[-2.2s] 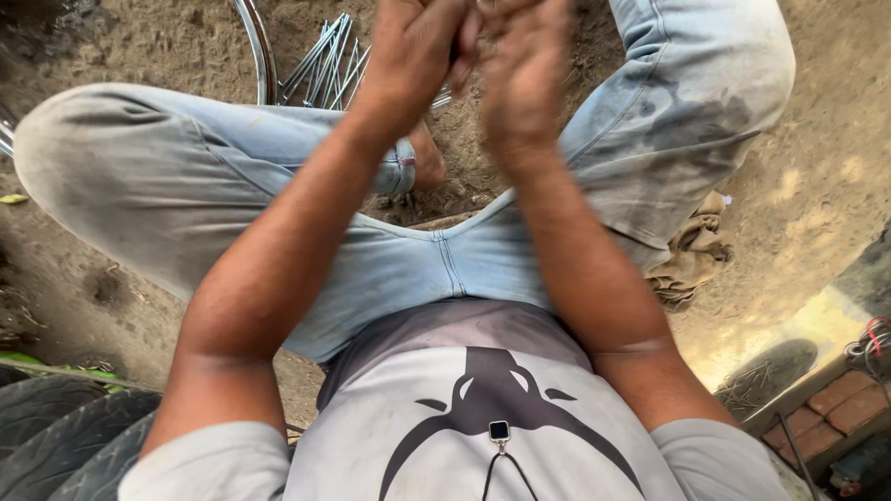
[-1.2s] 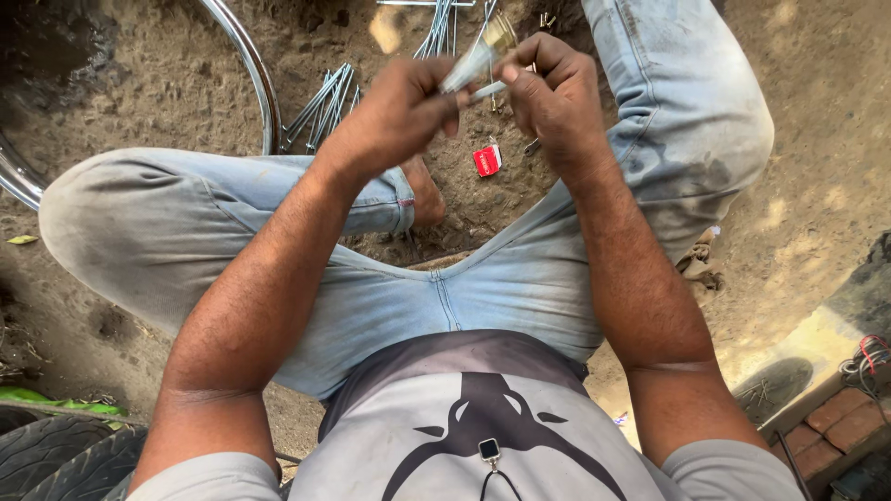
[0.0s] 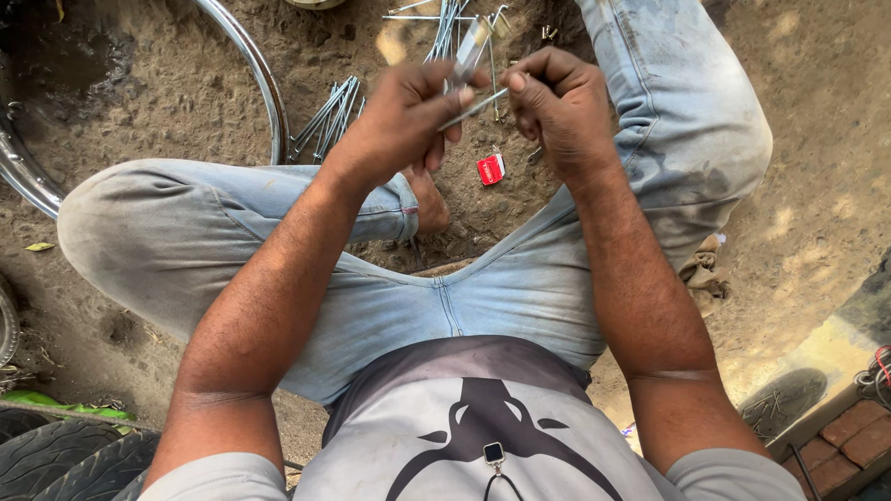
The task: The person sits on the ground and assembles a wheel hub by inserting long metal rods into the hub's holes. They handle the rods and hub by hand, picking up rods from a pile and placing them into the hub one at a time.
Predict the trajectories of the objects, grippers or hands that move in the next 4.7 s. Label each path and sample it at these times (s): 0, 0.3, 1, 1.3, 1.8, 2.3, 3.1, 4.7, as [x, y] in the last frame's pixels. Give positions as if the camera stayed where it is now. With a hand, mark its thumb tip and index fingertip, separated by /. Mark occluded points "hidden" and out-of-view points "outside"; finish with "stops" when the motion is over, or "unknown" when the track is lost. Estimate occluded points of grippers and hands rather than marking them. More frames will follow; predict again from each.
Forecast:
bunch of metal spokes: [465, 70] [468, 85] [465, 87] [473, 101] [469, 87] [465, 92] [472, 84] [475, 78]
left hand: [469, 102]/[471, 107] [486, 116]/[481, 111] [471, 118]/[465, 114] [467, 125]/[476, 125] [487, 110]/[502, 97] [477, 113]/[493, 94] [489, 115]/[465, 117] [492, 106]/[447, 119]
right hand: [507, 80]/[505, 86] [513, 80]/[511, 64] [513, 85]/[505, 80] [506, 90]/[506, 92] [528, 74]/[526, 74] [526, 83]/[519, 66] [504, 87]/[500, 76] [543, 64]/[538, 62]

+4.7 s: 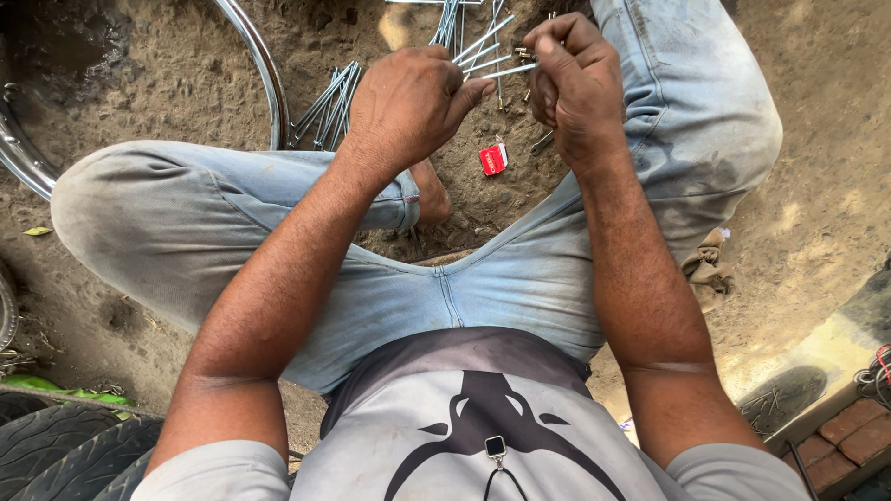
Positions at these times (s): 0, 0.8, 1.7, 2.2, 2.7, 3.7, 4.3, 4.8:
bunch of metal spokes: [473, 61] [367, 56] hidden hidden hidden hidden hidden hidden
bunch of metal spokes: hidden hidden [423, 101] [408, 74] [393, 46] outside outside [490, 19]
single metal spoke: hidden hidden hidden hidden hidden outside [456, 23] [470, 103]
left hand: [491, 90]/[445, 104] [370, 70]/[363, 58] [437, 122]/[437, 115] unknown
right hand: [542, 46]/[537, 45] [818, 0]/[797, 22] [477, 70]/[491, 76] [480, 77]/[488, 82] [560, 157]/[565, 159] [527, 52]/[519, 54] [472, 63]/[473, 64] [485, 90]/[485, 81]

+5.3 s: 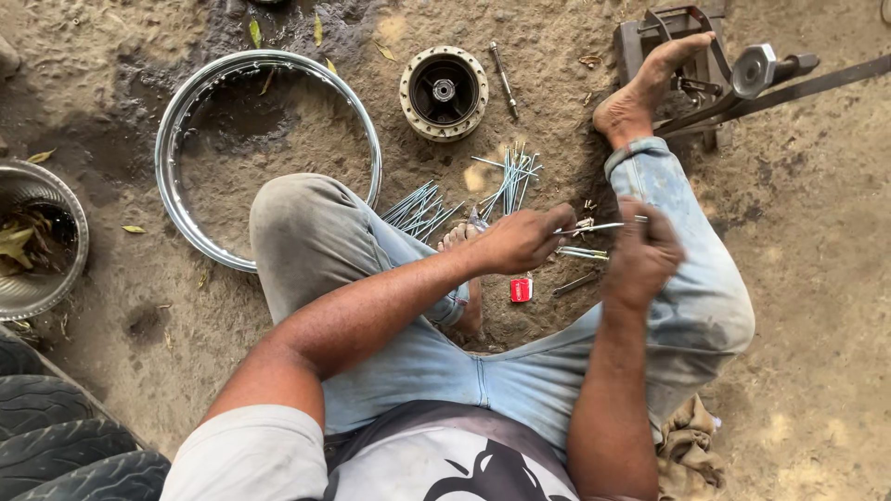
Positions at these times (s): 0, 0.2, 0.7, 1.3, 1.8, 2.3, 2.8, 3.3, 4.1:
bunch of metal spokes: [574, 248] [563, 219] [502, 133] [566, 231] [562, 200] [558, 204] [535, 222] [534, 211] [535, 222]
single metal spoke: [601, 225] [639, 214] hidden hidden hidden hidden hidden hidden hidden
left hand: [557, 236]/[568, 224] [555, 214]/[554, 195] [522, 129]/[527, 131] [562, 239]/[564, 235] [569, 219]/[563, 218] [558, 224]/[557, 218] [539, 233]/[533, 237] [546, 228]/[542, 224] [536, 232]/[528, 239]
right hand: [622, 202]/[624, 199] [691, 215]/[684, 223] [485, 302]/[474, 277] [596, 201]/[579, 185] [585, 207]/[583, 207] [573, 218]/[575, 200] [560, 221]/[555, 219] [567, 213]/[562, 208] [554, 221]/[550, 223]

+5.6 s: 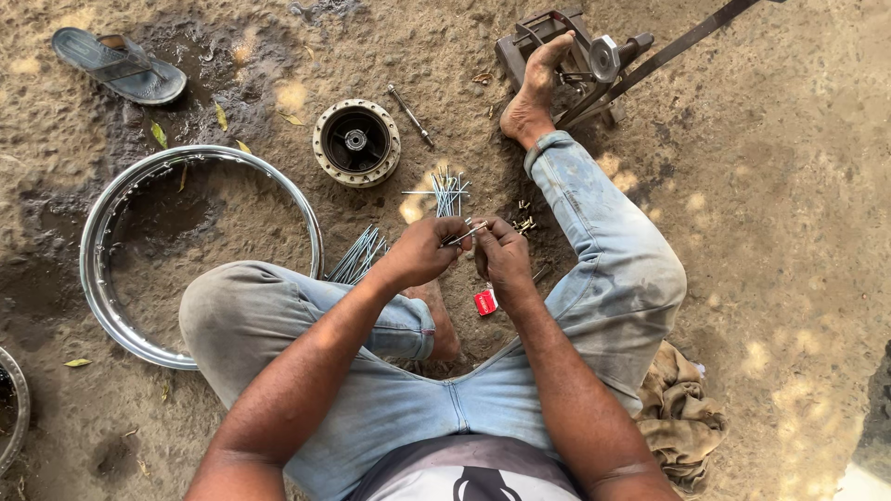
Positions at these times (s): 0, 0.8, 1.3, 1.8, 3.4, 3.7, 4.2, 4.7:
bunch of metal spokes: hidden hidden hidden hidden hidden [440, 235] [450, 281] [450, 275]
left hand: [456, 250]/[466, 247] [466, 246]/[451, 253] [465, 242]/[448, 249] [457, 263]/[442, 267] unknown
right hand: [481, 229]/[474, 228] [477, 234]/[472, 223] [482, 230]/[479, 220] [485, 250]/[480, 241] [572, 336]/[573, 346] [718, 234]/[714, 242] [478, 240]/[475, 236] [488, 281]/[488, 280]

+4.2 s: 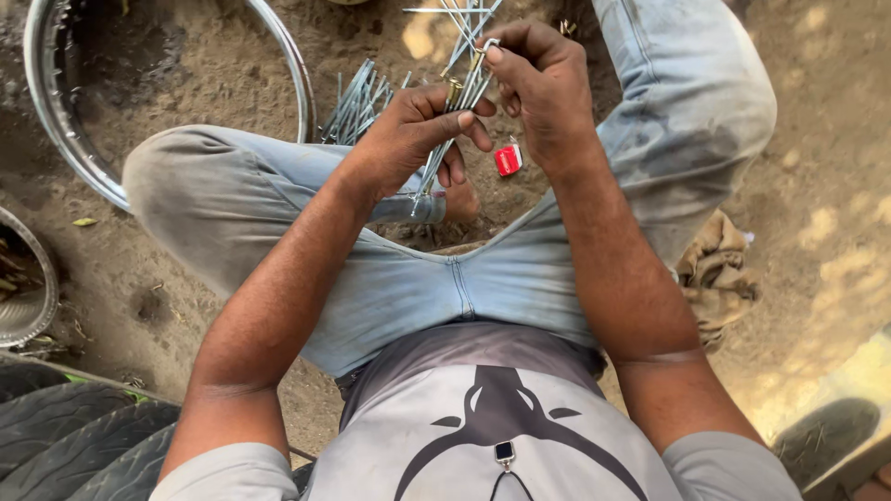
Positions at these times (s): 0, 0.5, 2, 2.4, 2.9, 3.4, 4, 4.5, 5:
bunch of metal spokes: [454, 118] [456, 112] [449, 64] [465, 80] [444, 85] [442, 81] [438, 70] [444, 67] [464, 82]
left hand: [472, 115]/[488, 112] [465, 79]/[478, 94] [469, 105]/[464, 99] [461, 113]/[472, 109] [443, 110]/[455, 108] [456, 90]/[454, 96] [461, 94]/[458, 81] [462, 101]/[461, 88] [461, 114]/[469, 113]
right hand: [492, 57]/[488, 52] [499, 110]/[500, 109] [494, 73]/[496, 32] [501, 69]/[493, 53] [490, 62]/[482, 49] [482, 57]/[481, 68] [490, 67]/[484, 48] [494, 75]/[488, 66] [486, 80]/[484, 62]

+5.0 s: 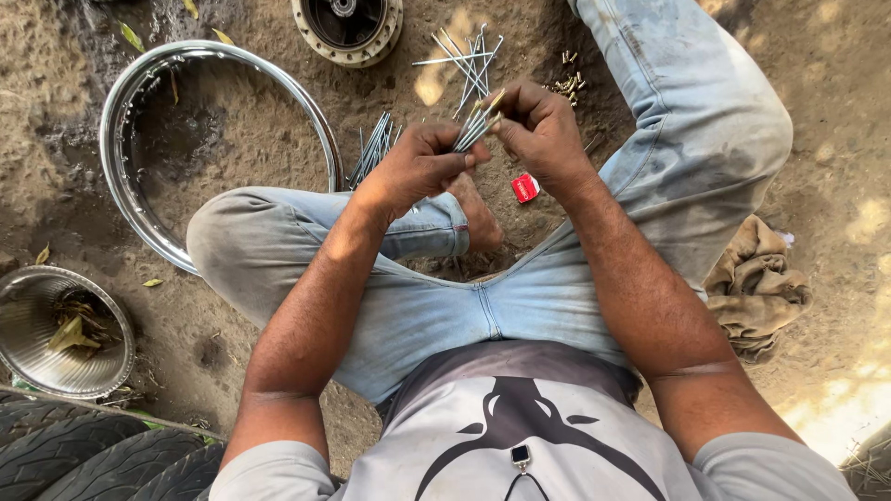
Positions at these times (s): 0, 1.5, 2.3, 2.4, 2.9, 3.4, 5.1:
left hand: [472, 158]/[479, 155] [475, 162]/[483, 160] [473, 155]/[482, 139] [467, 158]/[479, 143] [472, 141]/[456, 150] [472, 143]/[454, 150] unknown
right hand: [491, 125]/[488, 109] [496, 106]/[497, 109] [518, 101]/[510, 94] [524, 96]/[516, 92] [498, 106]/[492, 95] [504, 108]/[497, 96] [509, 162]/[513, 159]

